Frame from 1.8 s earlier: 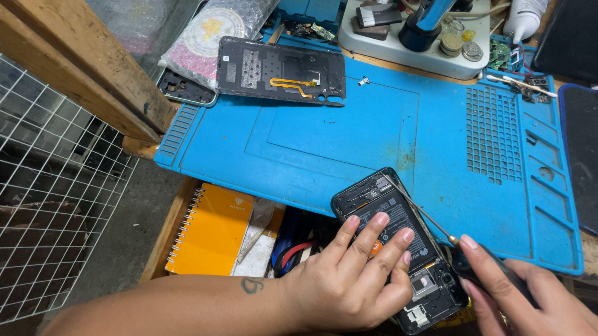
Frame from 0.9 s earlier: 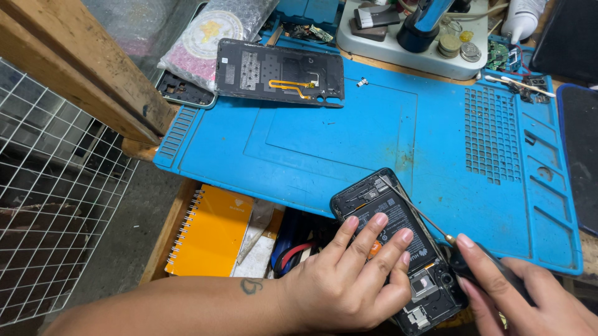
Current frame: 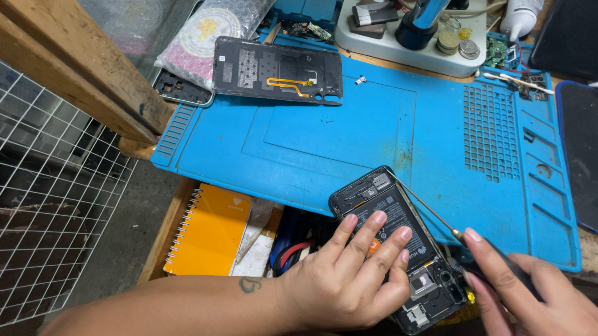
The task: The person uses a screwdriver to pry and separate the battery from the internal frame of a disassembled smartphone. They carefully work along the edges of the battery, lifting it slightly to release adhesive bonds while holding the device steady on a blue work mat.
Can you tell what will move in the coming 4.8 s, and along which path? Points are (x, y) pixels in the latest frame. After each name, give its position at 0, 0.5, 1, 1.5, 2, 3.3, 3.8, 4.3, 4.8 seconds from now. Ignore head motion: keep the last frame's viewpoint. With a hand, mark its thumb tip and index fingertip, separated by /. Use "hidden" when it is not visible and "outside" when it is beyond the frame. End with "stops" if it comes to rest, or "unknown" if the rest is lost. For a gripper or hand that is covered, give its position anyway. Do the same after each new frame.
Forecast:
black smartphone with exposed battery: (399, 249) (398, 249) (394, 252) (342, 223) stops
black-handled screwdriver with brass collar: (462, 239) (449, 247) (458, 235) (497, 230) (489, 232) (484, 229) (480, 228) (471, 224) (479, 230)
left hand: (402, 266)/(385, 264) (401, 267)/(383, 265) (387, 276)/(376, 267) (310, 235)/(350, 226) (306, 238)/(347, 225) stops
right hand: (474, 281)/(470, 238) (466, 285)/(456, 244) (478, 280)/(470, 242) (520, 264)/(508, 229) (508, 268)/(498, 231) (504, 269)/(492, 231) (501, 268)/(487, 231) (492, 262)/(480, 224) (496, 271)/(490, 232)

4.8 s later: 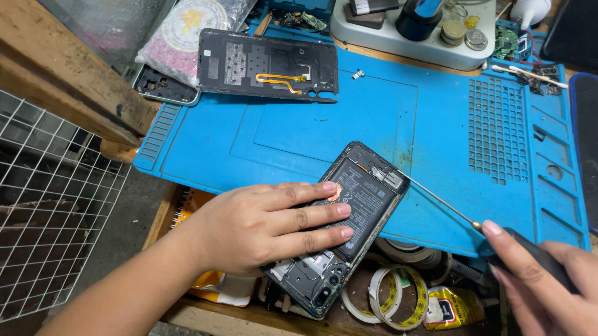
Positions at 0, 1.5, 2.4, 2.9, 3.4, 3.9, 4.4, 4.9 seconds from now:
black-handled screwdriver with brass collar: (483, 231) (473, 229) (464, 224) (463, 222) (470, 220) (462, 220) (459, 214) (455, 213)
right hand: (499, 272)/(494, 233) (482, 269)/(479, 228) (474, 266)/(472, 226) (476, 266)/(470, 222) (477, 254)/(477, 216) (474, 259)/(469, 220) (473, 256)/(465, 214) (471, 257)/(460, 212)

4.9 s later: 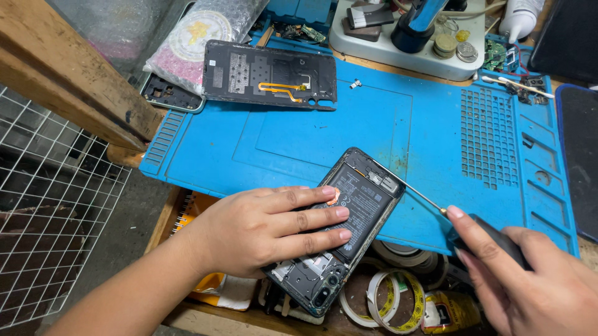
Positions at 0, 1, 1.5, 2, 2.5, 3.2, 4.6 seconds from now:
black smartphone with exposed battery: (335, 231) (335, 230) (336, 230) (337, 230) (374, 226) (378, 225) (378, 225)
black-handled screwdriver with brass collar: (450, 217) (450, 218) (443, 209) (437, 204) (487, 241) (403, 303) (379, 302)
left hand: (299, 248)/(346, 231) (301, 246)/(346, 230) (304, 245)/(347, 230) (301, 250)/(348, 230) (345, 246)/(384, 220) (366, 256)/(390, 264) (319, 241)/(339, 240)
right hand: (466, 261)/(455, 216) (464, 260)/(455, 215) (462, 251)/(450, 210) (456, 246)/(441, 204) (501, 269)/(509, 219) (415, 317)/(402, 271) (396, 321)/(385, 277)

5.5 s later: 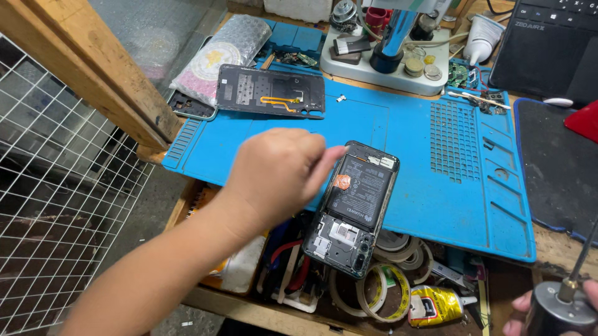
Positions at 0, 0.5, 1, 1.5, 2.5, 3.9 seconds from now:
black smartphone with exposed battery: (353, 207) (360, 202) (360, 205) (365, 202) (340, 207) (332, 206)
black-handled screwdriver with brass collar: (567, 291) (502, 276) (484, 291) (484, 291) (522, 293) (500, 288)
left hand: (335, 163)/(315, 153) (380, 239)/(361, 171) (305, 318)/(355, 214) (354, 239)/(374, 200) (318, 232)/(357, 209) (360, 250)/(388, 223)
right hand: (546, 317)/(552, 277) (511, 311)/(524, 276) (494, 324)/(494, 281) (490, 326)/(490, 287) (525, 328)/(531, 286) (519, 324)/(508, 287)

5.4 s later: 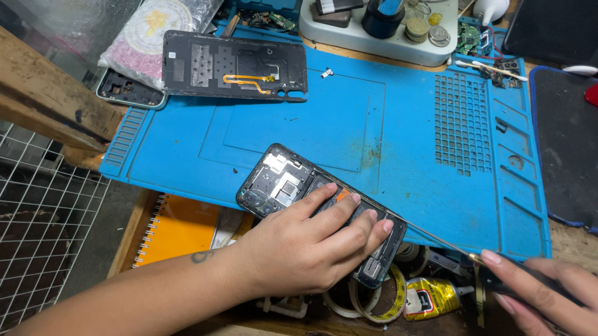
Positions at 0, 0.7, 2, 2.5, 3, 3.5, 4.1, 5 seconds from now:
black-handled screwdriver with brass collar: (481, 261) (476, 259) (471, 256) (481, 259) (478, 255) (472, 251) (484, 255) (476, 255)
left hand: (358, 253)/(387, 222) (356, 253)/(387, 221) (360, 252)/(390, 220) (360, 253)/(389, 221) (359, 253)/(388, 221) (363, 255)/(374, 229) (364, 253)/(374, 231) (367, 250)/(367, 232)
right hand: (501, 297)/(489, 263) (495, 295)/(487, 258) (493, 291)/(485, 254) (501, 294)/(491, 259) (503, 292)/(491, 254) (494, 290)/(484, 249) (508, 291)/(497, 255) (500, 291)/(489, 257)

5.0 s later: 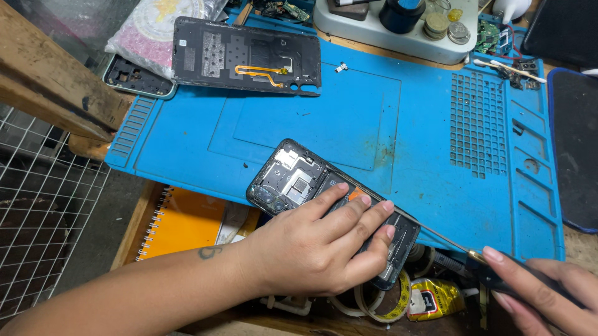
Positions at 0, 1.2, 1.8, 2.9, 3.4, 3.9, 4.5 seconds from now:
black-handled screwdriver with brass collar: (479, 258) (486, 259) (481, 260) (487, 251) (490, 251) (488, 250) (483, 249)
left hand: (374, 250)/(375, 232) (378, 249)/(375, 233) (382, 247)/(375, 235) (387, 244)/(375, 238) (389, 244)/(377, 238) stops
right hand: (502, 294)/(493, 260) (509, 296)/(498, 261) (502, 294)/(493, 261) (504, 279)/(496, 249) (504, 283)/(497, 249) (504, 283)/(496, 248) (500, 280)/(494, 246)

